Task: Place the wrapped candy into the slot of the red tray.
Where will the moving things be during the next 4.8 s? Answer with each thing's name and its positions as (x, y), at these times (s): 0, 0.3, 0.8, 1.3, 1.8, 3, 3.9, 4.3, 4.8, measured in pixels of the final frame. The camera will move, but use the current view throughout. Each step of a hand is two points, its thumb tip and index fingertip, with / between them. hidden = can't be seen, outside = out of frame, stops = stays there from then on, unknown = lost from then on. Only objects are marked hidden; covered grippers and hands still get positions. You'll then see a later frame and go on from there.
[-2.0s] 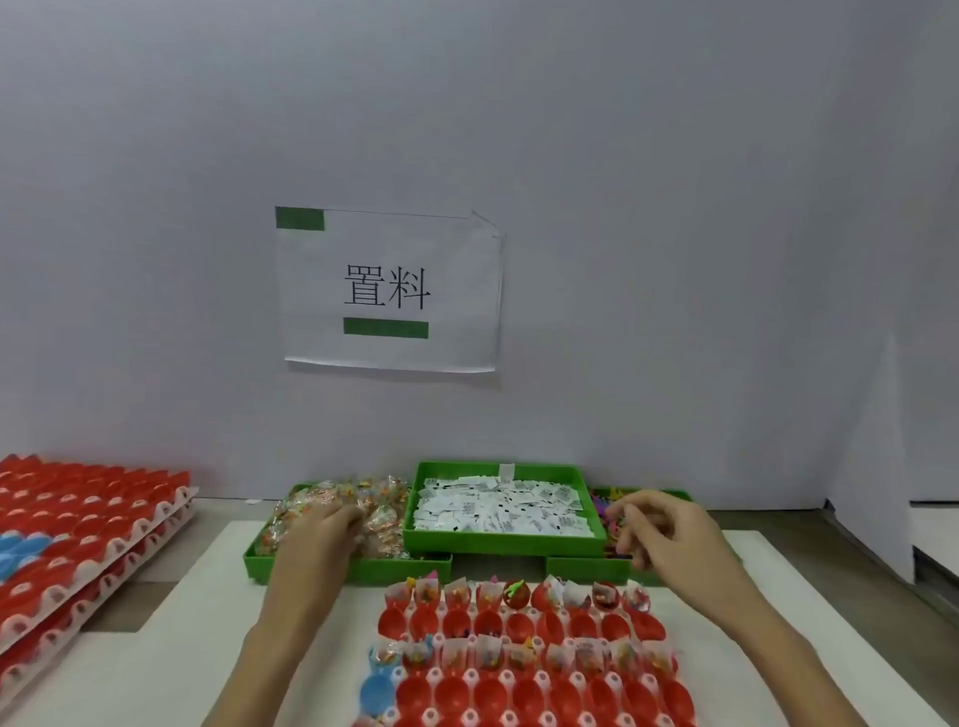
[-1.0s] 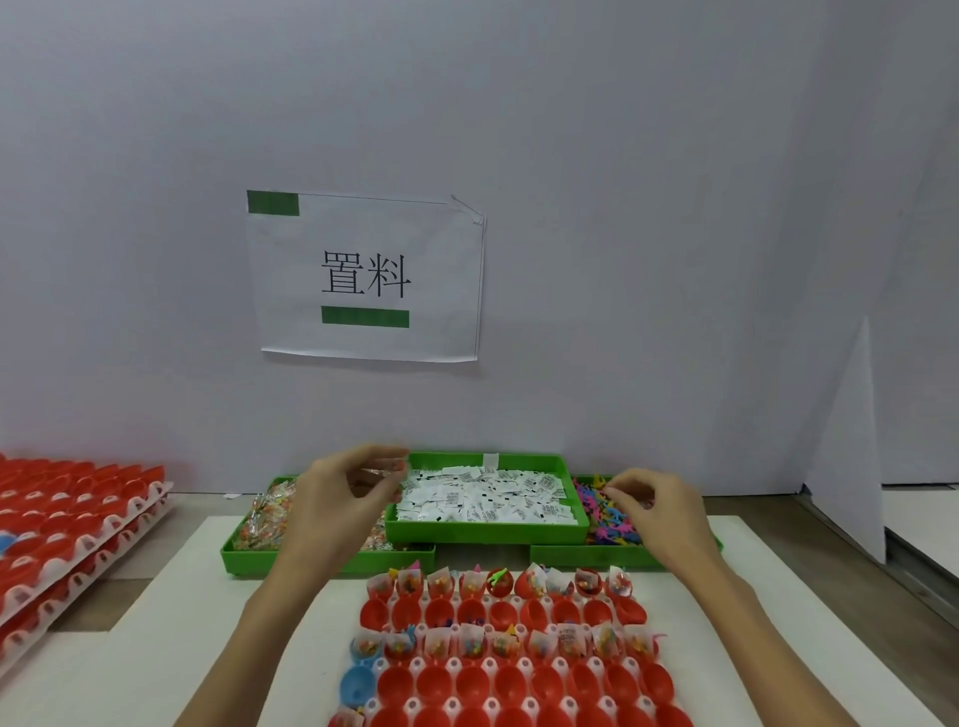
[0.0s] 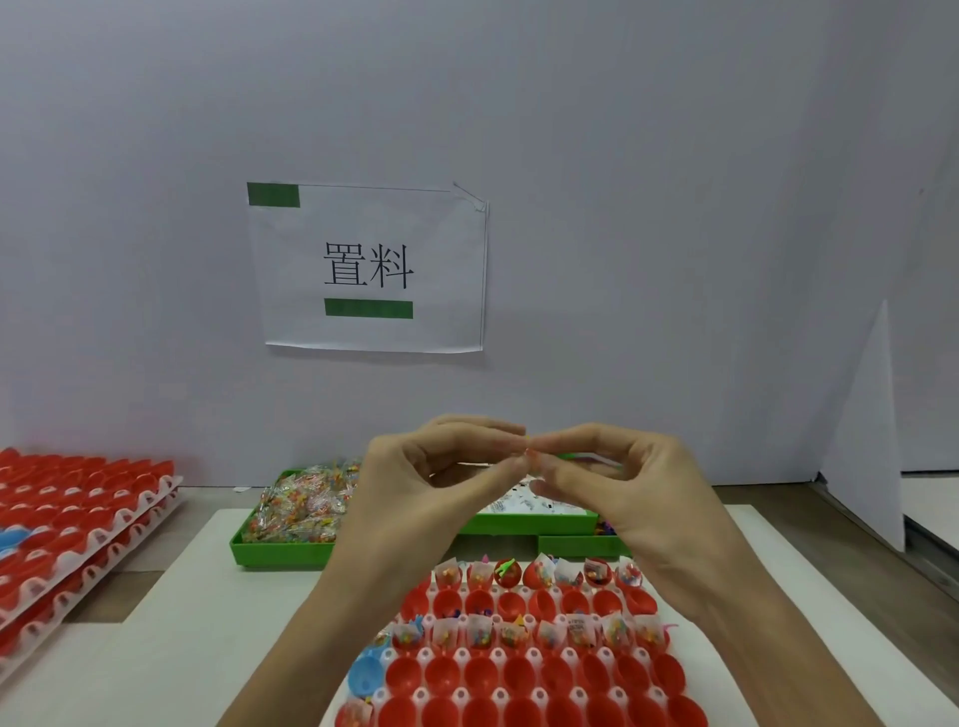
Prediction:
wrapped candy: (509, 460) (517, 460) (489, 468) (481, 470) (478, 470) (504, 467) hidden hidden hidden
left hand: (527, 468)/(528, 449) (511, 465)/(514, 438) (484, 472)/(485, 453) (478, 471)/(479, 455) (478, 472)/(476, 457) (497, 471)/(496, 457) (512, 462)/(512, 431) (506, 466)/(511, 443) (509, 472)/(509, 455)
right hand: (541, 463)/(532, 444) (525, 466)/(517, 444) (545, 481)/(536, 476) (538, 507)/(543, 506) (541, 506)/(545, 501) (518, 459)/(519, 453) (517, 469)/(507, 455) (521, 473)/(523, 442) (520, 475)/(514, 469)

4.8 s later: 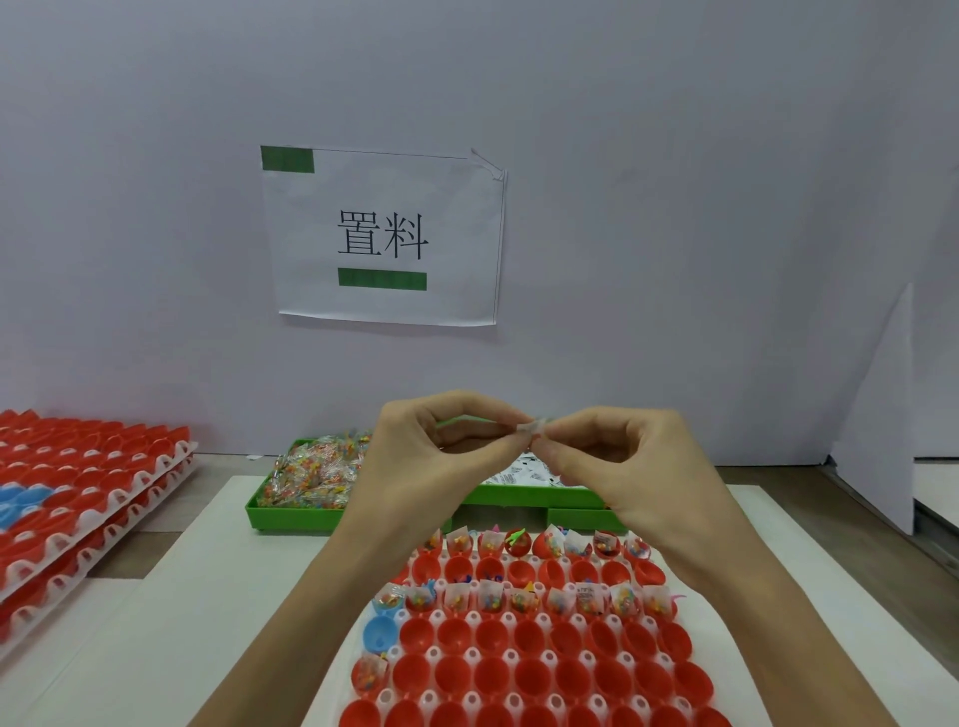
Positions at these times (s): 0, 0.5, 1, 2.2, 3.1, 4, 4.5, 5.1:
white paper slip: (532, 427) (521, 449) (487, 514) (409, 666) hidden hidden hidden hidden
left hand: (527, 438)/(528, 421) (521, 456)/(521, 443) (475, 519)/(481, 496) (408, 674)/(413, 653) (419, 662)/(426, 647) (430, 668)/(426, 655) (424, 664)/(430, 641) (377, 485)/(391, 464)
right hand: (540, 441)/(532, 436) (521, 461)/(516, 438) (476, 535)/(470, 498) (399, 678)/(413, 652) (413, 673)/(414, 667) (464, 594)/(456, 601) (613, 548)/(586, 551) (631, 540)/(610, 540)

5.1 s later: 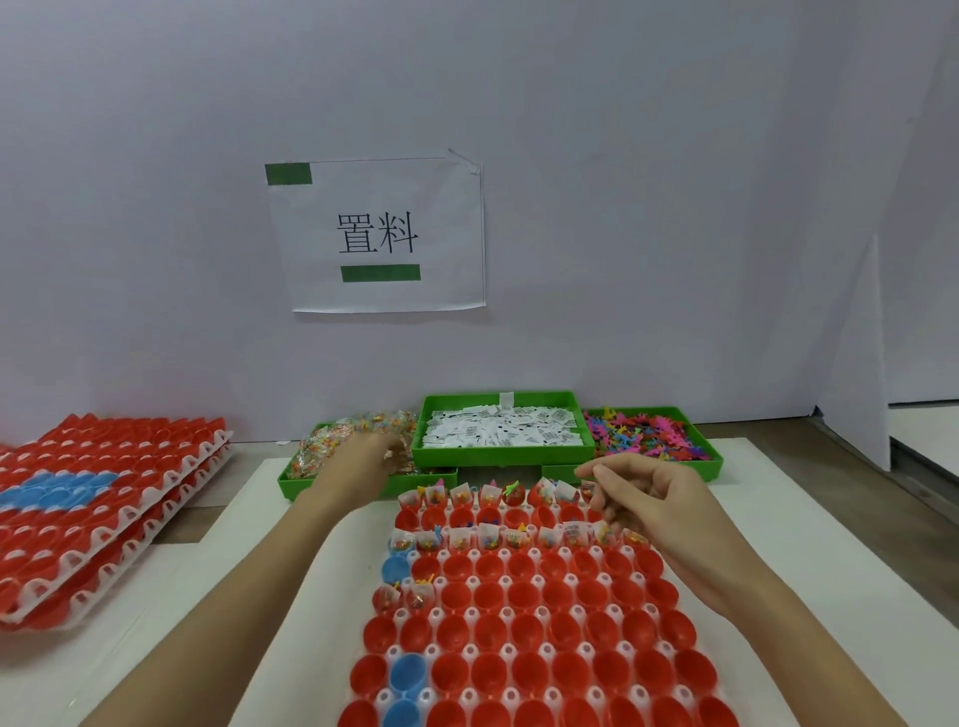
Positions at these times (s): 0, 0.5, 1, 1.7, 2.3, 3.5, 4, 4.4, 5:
wrapped candy: hidden hidden (396, 453) (398, 506) (397, 509) (405, 517) (420, 529) (441, 542) hidden
white paper slip: hidden hidden hidden hidden hidden (551, 424) (468, 467) (459, 533) (452, 556)
left hand: (389, 454)/(401, 437) (400, 453)/(396, 443) (401, 459)/(395, 452) (397, 519)/(395, 503) (399, 520)/(395, 507) (402, 527)/(400, 512) (411, 532)/(412, 514) (450, 563)/(443, 513) (453, 573)/(445, 551)
right hand: (597, 474)/(578, 474) (597, 475)/(580, 478) (602, 475)/(582, 478) (527, 428)/(523, 426) (529, 439)/(533, 442) (552, 424)/(550, 419) (476, 478)/(480, 470) (470, 535)/(472, 536) (468, 557)/(455, 547)

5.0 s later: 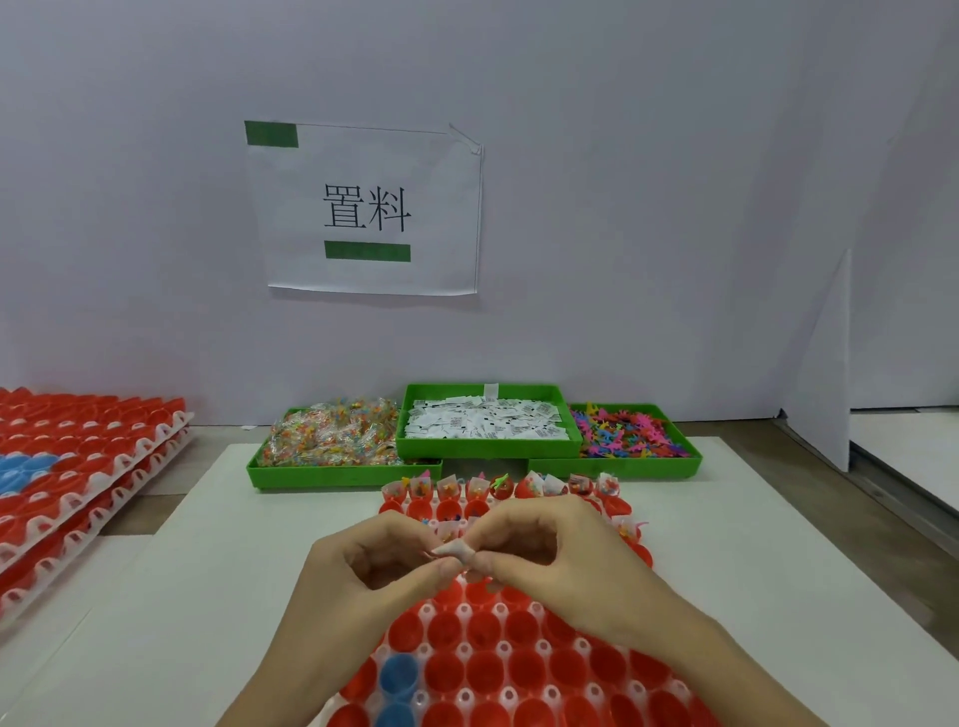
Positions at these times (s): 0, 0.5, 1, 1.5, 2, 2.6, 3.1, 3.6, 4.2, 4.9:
wrapped candy: hidden hidden hidden hidden hidden hidden (443, 571) (449, 590) stops
white paper slip: (454, 552) (434, 532) (430, 532) (436, 539) (441, 559) (430, 546) (438, 555) hidden hidden hidden
small pink plastic toy: hidden hidden hidden (530, 451) (450, 547) (448, 536) (456, 554) (455, 576) stops
left hand: (455, 570)/(446, 547) (441, 564)/(430, 542) (437, 558)/(424, 537) (443, 556)/(436, 533) (450, 575)/(443, 548) (432, 562)/(432, 533) (438, 567)/(440, 535) (447, 592)/(449, 576) (438, 598)/(445, 588) (439, 595)/(444, 597)
right hand: (472, 554)/(457, 543) (635, 427)/(620, 424) (610, 449)/(619, 446) (529, 462)/(526, 447) (457, 560)/(449, 542) (446, 558)/(444, 544) (454, 574)/(446, 548) (458, 586)/(449, 572) (453, 587)/(449, 574) (460, 585)/(462, 576)

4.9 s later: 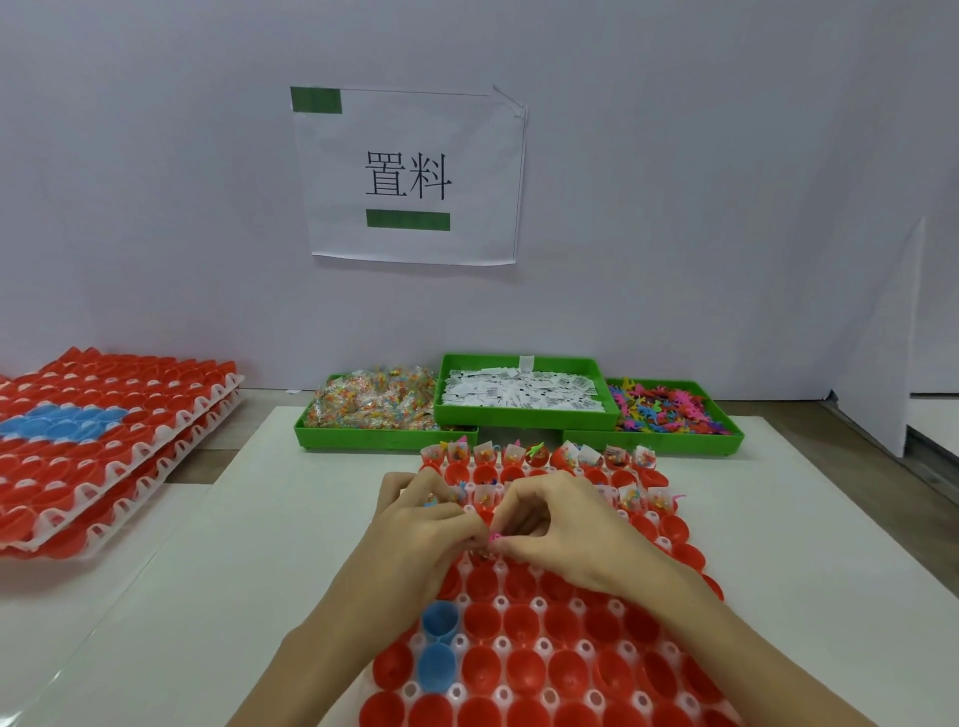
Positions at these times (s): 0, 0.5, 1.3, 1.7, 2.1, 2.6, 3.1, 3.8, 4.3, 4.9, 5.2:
wrapped candy: hidden hidden hidden hidden hidden (388, 384) (419, 454) (430, 459) (442, 458) (463, 450) (459, 456)
white paper slip: hidden hidden hidden hidden hidden hidden hidden hidden (572, 378) (468, 473) (467, 457)
left hand: (477, 551)/(482, 553) (484, 555)/(492, 554) (454, 491)/(460, 479) (391, 413)/(394, 402) (380, 412)/(388, 412) (386, 406)/(383, 404) (406, 456)/(415, 448) (424, 467)/(422, 458) (440, 473)/(436, 458) (455, 462)/(460, 453) (452, 463)/(444, 423)
right hand: (497, 543)/(499, 535) (487, 526)/(473, 531) (607, 463)/(587, 475) (613, 457)/(593, 470) (614, 455)/(596, 470) (669, 425)/(648, 425) (634, 395)/(620, 379) (566, 404)/(570, 406) (576, 372)/(580, 375) (479, 476)/(469, 473) (481, 477)/(474, 467)

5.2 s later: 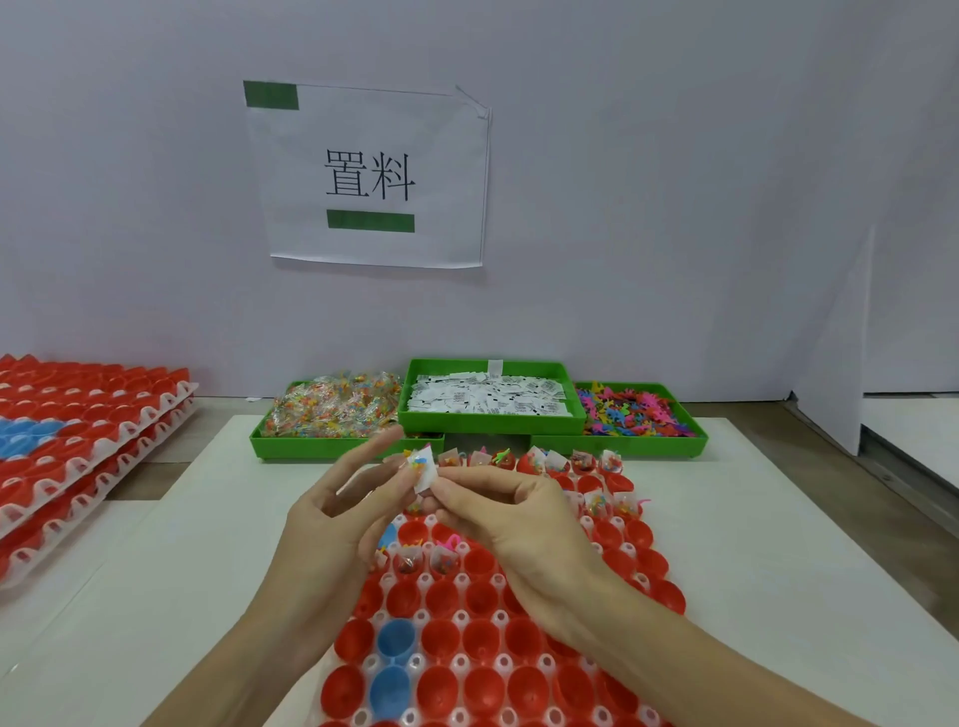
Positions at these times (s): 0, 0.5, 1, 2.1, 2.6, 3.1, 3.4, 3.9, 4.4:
wrapped candy: (415, 466) hidden hidden hidden hidden (473, 550) (476, 561) stops
white paper slip: (424, 468) (407, 480) (418, 485) (455, 506) (455, 507) (473, 540) hidden hidden hidden
small pink plastic toy: hidden hidden hidden (474, 493) (458, 496) (480, 531) (482, 542) hidden hidden
left hand: (406, 475)/(401, 432) (398, 480)/(398, 451) (413, 485)/(420, 460) (472, 522)/(457, 484) (465, 519)/(451, 476) (467, 546)/(474, 528) (473, 559)/(474, 548) (476, 561)/(479, 556) (478, 554)/(486, 548)
right hand: (438, 488)/(432, 478) (551, 374)/(535, 389) (587, 422)/(597, 422) (473, 505)/(471, 496) (463, 524)/(460, 492) (480, 538)/(476, 534) (480, 553)/(476, 539) (487, 555)/(483, 548) (480, 547)/(468, 535)

